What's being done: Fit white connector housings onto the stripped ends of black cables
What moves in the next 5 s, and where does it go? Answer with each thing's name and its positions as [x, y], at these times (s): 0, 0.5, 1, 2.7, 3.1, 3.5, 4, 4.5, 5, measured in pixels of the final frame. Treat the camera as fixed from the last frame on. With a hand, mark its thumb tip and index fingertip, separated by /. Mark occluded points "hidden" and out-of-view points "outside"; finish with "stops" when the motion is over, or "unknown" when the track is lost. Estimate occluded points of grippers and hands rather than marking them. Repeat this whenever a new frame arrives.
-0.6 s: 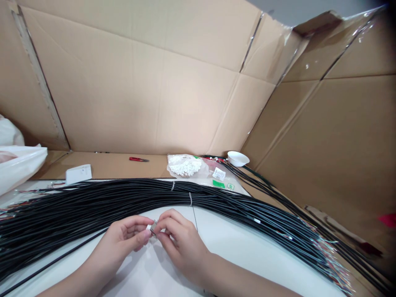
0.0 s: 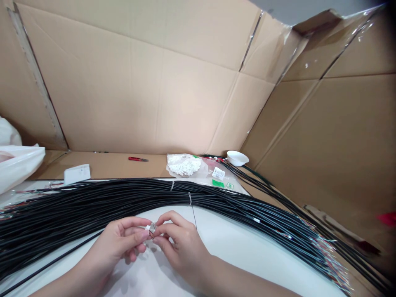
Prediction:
black cable with stripped wire ends: [154, 230] [155, 230] [154, 233] [164, 223] [162, 225] [157, 231] [155, 235] stops
small white connector housing: [148, 229] [150, 228] [151, 229] [156, 220] [154, 223] [152, 225] [150, 228] stops
left hand: [150, 228]/[152, 225] [150, 231]/[152, 226] [155, 237]/[155, 225] unknown
right hand: [159, 237]/[150, 239] [160, 238]/[151, 242] [161, 239]/[156, 242] [167, 218]/[169, 220] [163, 221]/[166, 224] [160, 230]/[160, 233] [159, 237]/[156, 234] [156, 242]/[157, 224] [161, 235]/[158, 226]

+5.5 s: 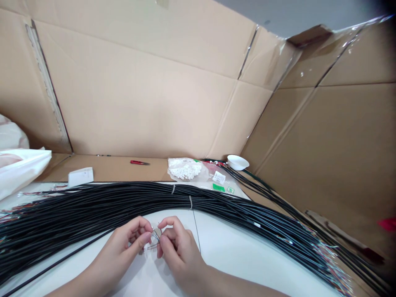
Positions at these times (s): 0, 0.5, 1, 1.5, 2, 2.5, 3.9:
left hand: [153, 231]/[152, 239] [153, 229]/[153, 229] [155, 231]/[158, 230] [155, 233]/[159, 236] [155, 233]/[156, 242] [155, 232]/[154, 241] [154, 231]/[157, 232]
right hand: [162, 236]/[159, 231] [163, 236]/[160, 230] [163, 238]/[160, 231] [163, 239]/[159, 230] [163, 241]/[156, 243] [163, 238]/[155, 237] [163, 237]/[156, 234]

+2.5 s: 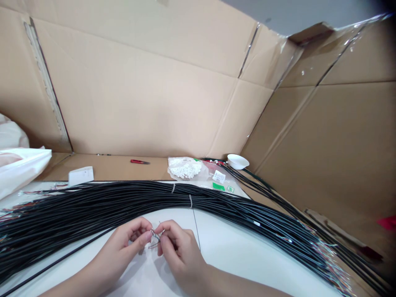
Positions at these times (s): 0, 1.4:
left hand: [155, 230]/[154, 240] [154, 230]/[157, 230]

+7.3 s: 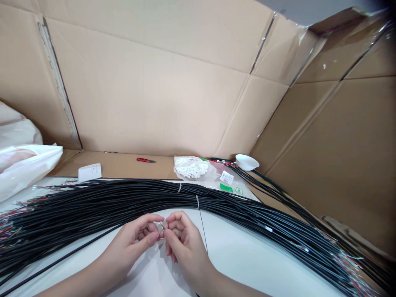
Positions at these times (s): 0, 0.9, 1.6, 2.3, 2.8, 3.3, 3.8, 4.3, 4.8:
black cable with stripped wire ends: [164, 231] [165, 236] [162, 234] [162, 236] [163, 238] [162, 238] [158, 238] [162, 235] [163, 236]
small white connector housing: [158, 228] [160, 232] stops
left hand: [161, 230]/[165, 223] [163, 229]/[161, 235] [162, 230]/[160, 232] [161, 228]/[159, 239] [162, 231]/[158, 243] [159, 228]/[155, 242] [160, 228]/[154, 245] [160, 236]/[161, 230] [162, 236]/[162, 233]
right hand: [164, 227]/[167, 225] [169, 226]/[165, 231] [165, 230]/[164, 237] [166, 236]/[164, 240] [169, 231]/[169, 239] [167, 231]/[167, 239] [163, 237]/[162, 243] [166, 230]/[166, 238] [164, 232]/[165, 240]

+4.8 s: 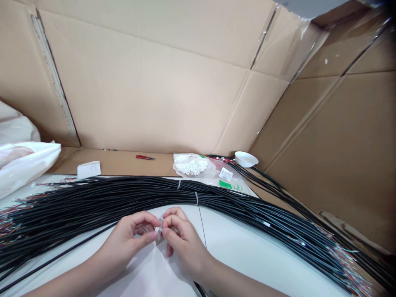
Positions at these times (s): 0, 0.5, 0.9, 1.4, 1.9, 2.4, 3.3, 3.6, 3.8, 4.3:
left hand: [161, 231]/[161, 228] [162, 234]/[167, 230] [162, 233]/[165, 229] [161, 235]/[162, 230] [161, 235]/[159, 230] [161, 240]/[157, 237] [162, 230]/[163, 228] [162, 227]/[163, 228] [162, 231]/[162, 231] [162, 238]/[149, 237]
right hand: [163, 227]/[164, 235] [166, 226]/[166, 233] [168, 232]/[166, 239] [165, 236]/[165, 243] [165, 235]/[163, 241] [162, 236]/[161, 241] [164, 227]/[165, 231] [163, 227]/[164, 234] [164, 227]/[164, 234] [168, 234]/[164, 238]

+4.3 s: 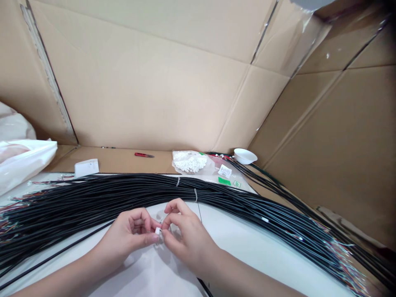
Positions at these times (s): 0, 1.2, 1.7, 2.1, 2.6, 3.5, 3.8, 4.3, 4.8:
left hand: [161, 235]/[148, 234] [161, 234]/[150, 230] [162, 236]/[151, 234] [162, 237]/[151, 235] [162, 238]/[153, 234] [161, 233]/[153, 230] [160, 232]/[152, 228] [161, 236]/[154, 231] [159, 225]/[156, 224]
right hand: [166, 231]/[162, 235] [168, 231]/[165, 234] [168, 231]/[168, 239] [167, 230]/[168, 237] [167, 230]/[167, 239] [166, 229]/[162, 231] [166, 229]/[163, 232] [166, 232]/[162, 235] [166, 223]/[168, 214]

